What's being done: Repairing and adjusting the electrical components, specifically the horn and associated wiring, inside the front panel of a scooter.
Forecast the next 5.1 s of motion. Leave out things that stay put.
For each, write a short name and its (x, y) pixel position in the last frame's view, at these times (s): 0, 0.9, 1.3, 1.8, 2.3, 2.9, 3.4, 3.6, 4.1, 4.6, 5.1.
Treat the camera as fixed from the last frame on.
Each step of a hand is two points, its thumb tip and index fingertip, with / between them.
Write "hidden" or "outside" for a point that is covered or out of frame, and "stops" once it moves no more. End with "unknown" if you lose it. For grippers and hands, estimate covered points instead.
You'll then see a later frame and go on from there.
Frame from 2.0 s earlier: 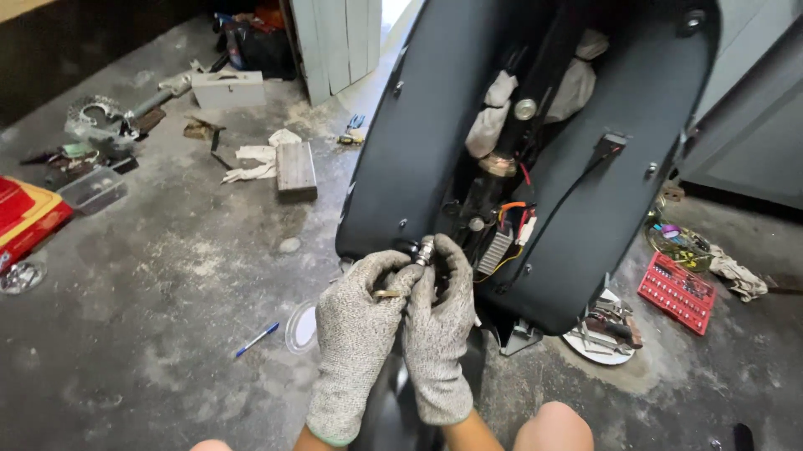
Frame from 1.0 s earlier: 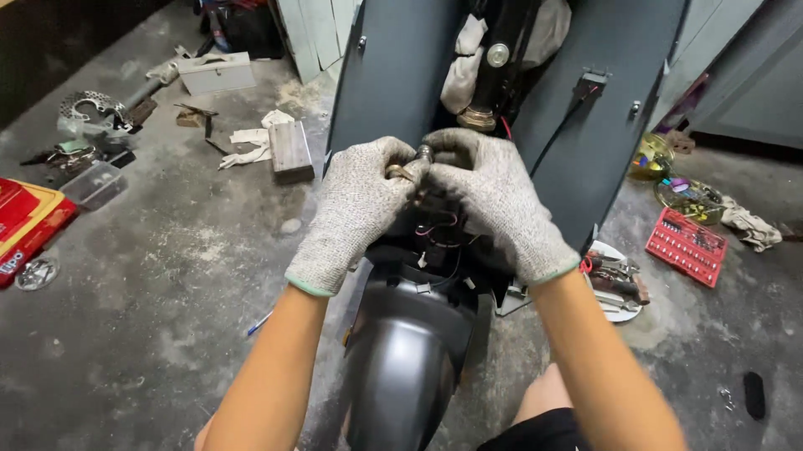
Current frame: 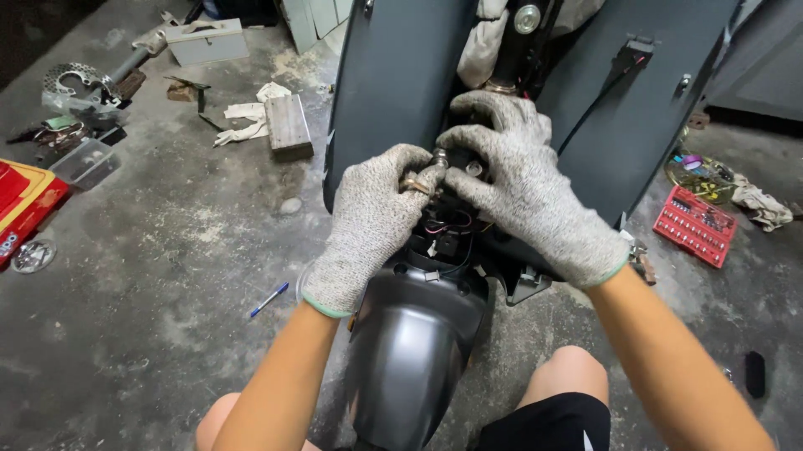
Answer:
small brass-colored L-shaped wrench: (415, 185) (407, 185) (409, 187) (417, 198) (421, 200) (437, 213) (438, 209) (430, 203) (440, 200) (431, 199) (422, 197)
chrome socket: (440, 158) (446, 167) (445, 170) (450, 167) (454, 170) (452, 167) (454, 165) (452, 166) (453, 163) (443, 174) (445, 175)
left hand: (440, 170)/(426, 159) (442, 176)/(435, 173) (442, 177)/(435, 173) (445, 177)/(434, 171) (448, 181)/(438, 172) (452, 188)/(437, 183) (452, 182)/(439, 171) (452, 181)/(434, 179) (452, 173)/(426, 195) (415, 244)/(415, 215) (416, 223)/(417, 201)
right hand: (447, 179)/(447, 143) (453, 187)/(458, 155) (454, 188)/(458, 154) (460, 219)/(478, 187) (448, 197)/(448, 190) (446, 203)/(449, 190) (443, 201)/(447, 191) (443, 199)/(445, 192) (443, 201)/(447, 192) (439, 190)/(435, 196) (442, 191)/(438, 191)

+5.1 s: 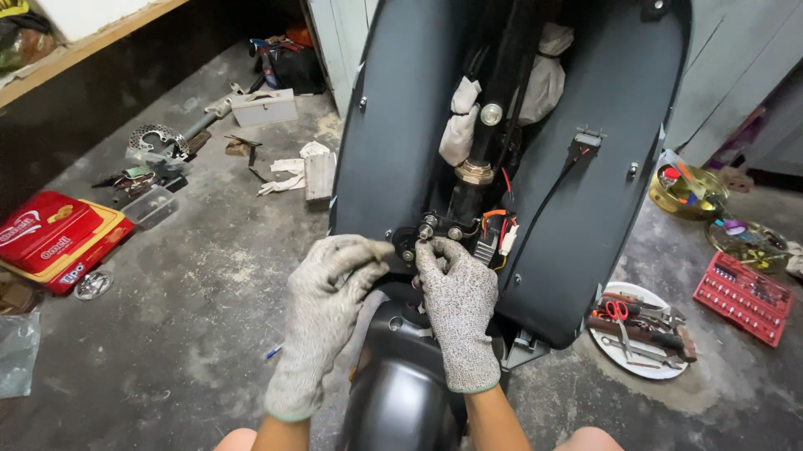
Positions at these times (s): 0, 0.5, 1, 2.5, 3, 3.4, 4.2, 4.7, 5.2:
chrome socket: (425, 231) (427, 231) (426, 227) (429, 220) (433, 213) (430, 217) (446, 222) (456, 225) (460, 221)
left hand: (390, 275)/(391, 256) (412, 260)/(406, 239) (417, 260)/(409, 240) (422, 245)/(414, 223) (420, 252)/(425, 230) (421, 242)/(410, 222) (437, 253)/(429, 246) (428, 249)/(432, 245) (467, 256)/(430, 251)
right hand: (420, 245)/(421, 245) (425, 249)/(431, 245) (425, 246)/(432, 243) (429, 244)/(435, 235) (431, 243)/(440, 233) (432, 244)/(439, 232) (439, 240)/(443, 241) (453, 246)/(454, 244) (458, 255)/(456, 237)

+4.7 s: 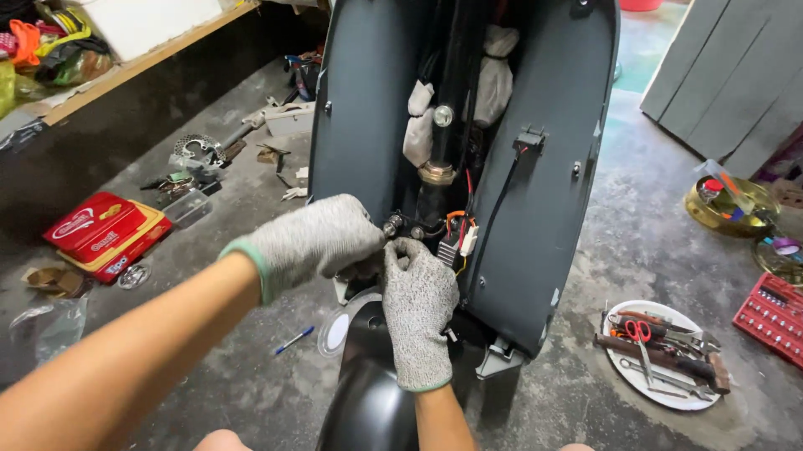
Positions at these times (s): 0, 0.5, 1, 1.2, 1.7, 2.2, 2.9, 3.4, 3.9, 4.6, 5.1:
left hand: (360, 246)/(367, 244) (387, 253)/(359, 248) (356, 247)/(361, 241) (376, 247)/(352, 242) (390, 249)/(355, 248) (371, 245)/(349, 240) (374, 243)/(359, 239) (382, 250)/(346, 243) (369, 230)/(355, 229) (362, 237)/(359, 228) (357, 243)/(363, 233)

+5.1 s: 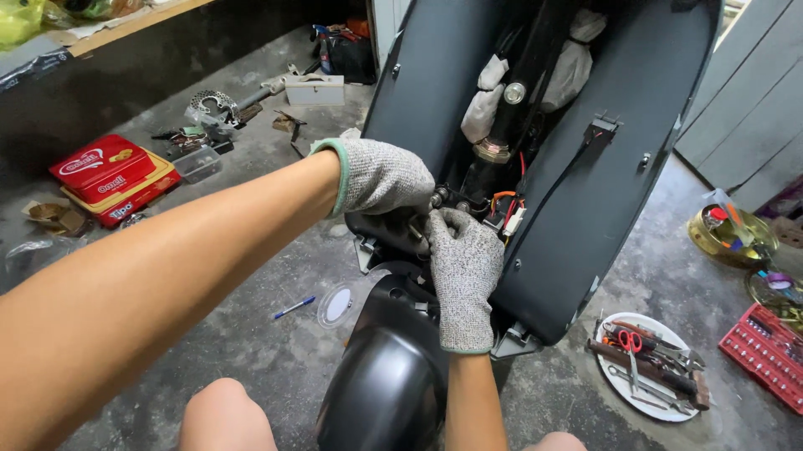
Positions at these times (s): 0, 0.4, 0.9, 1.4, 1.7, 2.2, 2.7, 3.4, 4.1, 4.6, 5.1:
chrome socket: (435, 200) (439, 199) (435, 197) (437, 197) (435, 197) (404, 181) stops
left hand: (407, 215)/(411, 207) (424, 222)/(415, 211) (434, 226)/(411, 225) (415, 215)/(420, 212) (424, 221)/(410, 212) (406, 212)/(400, 228) (393, 223)/(399, 222) (387, 222)/(395, 226) (363, 227)/(375, 229) unknown
right hand: (435, 214)/(443, 214) (433, 216)/(438, 215) (432, 224)/(437, 211) (431, 217)/(435, 215) (429, 219)/(436, 216) (500, 281)/(510, 268) (420, 259)/(447, 231) (411, 253)/(432, 229) (407, 263)/(428, 237) (368, 207)/(407, 202) (388, 207)/(404, 219)

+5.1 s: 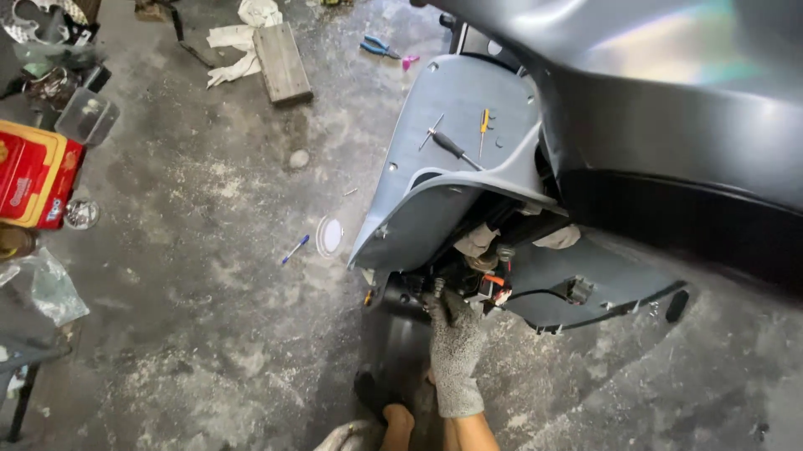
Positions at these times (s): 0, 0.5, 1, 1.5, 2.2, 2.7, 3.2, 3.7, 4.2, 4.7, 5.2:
small brass-colored L-shaped wrench: hidden hidden (428, 291) (426, 293) (429, 286) (429, 284) (408, 278) (388, 273) (389, 273) (389, 272) (421, 302)
chrome socket: (439, 286) (439, 286) (431, 274) stops
left hand: (371, 438)/(370, 422) (418, 324)/(423, 322) (425, 306)/(429, 309) (416, 304)/(424, 313) (428, 301)/(434, 306) (428, 301)/(432, 302) (384, 292)/(392, 282) (397, 276)/(393, 265) (398, 276)/(394, 263) (397, 276)/(392, 263) (418, 312)/(417, 306)
right hand: (434, 299)/(442, 291) (434, 292)/(437, 282) (437, 301)/(437, 285) (437, 302)/(439, 284) (436, 298)/(440, 280) (433, 297)/(438, 278) (433, 304)/(453, 285) (428, 296)/(442, 287) (431, 294)/(447, 287) (431, 294)/(445, 286) (413, 288)/(433, 276)

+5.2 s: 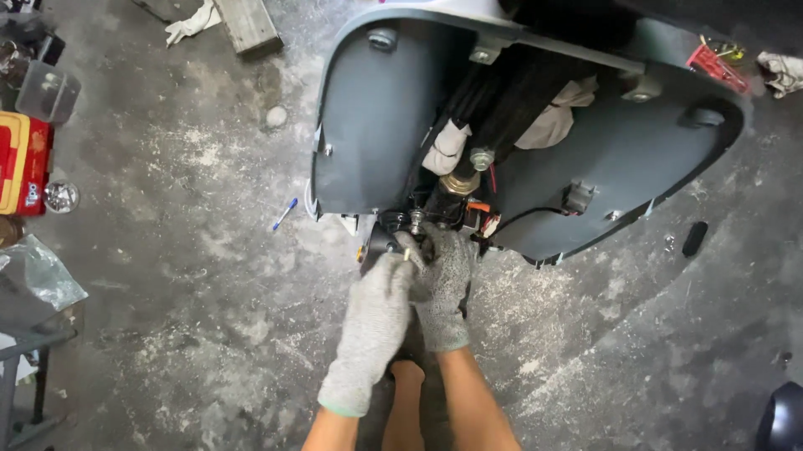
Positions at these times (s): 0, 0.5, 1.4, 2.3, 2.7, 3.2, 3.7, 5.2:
small brass-colored L-shaped wrench: (406, 254) (410, 238) (411, 235) (408, 242) (409, 237) (410, 237) hidden hidden
left hand: (404, 265)/(404, 260) (408, 251)/(405, 243) (416, 245)/(394, 225) (386, 246)/(385, 236) (388, 245)/(389, 237) (399, 247)/(398, 239) (416, 247)/(410, 250) (418, 241)/(404, 239)
right hand: (400, 242)/(422, 226) (409, 245)/(415, 227) (396, 247)/(418, 222) (408, 262)/(406, 253) (414, 253)/(408, 247) (405, 244)/(418, 230) (404, 242)/(423, 233) (415, 275)/(459, 262)

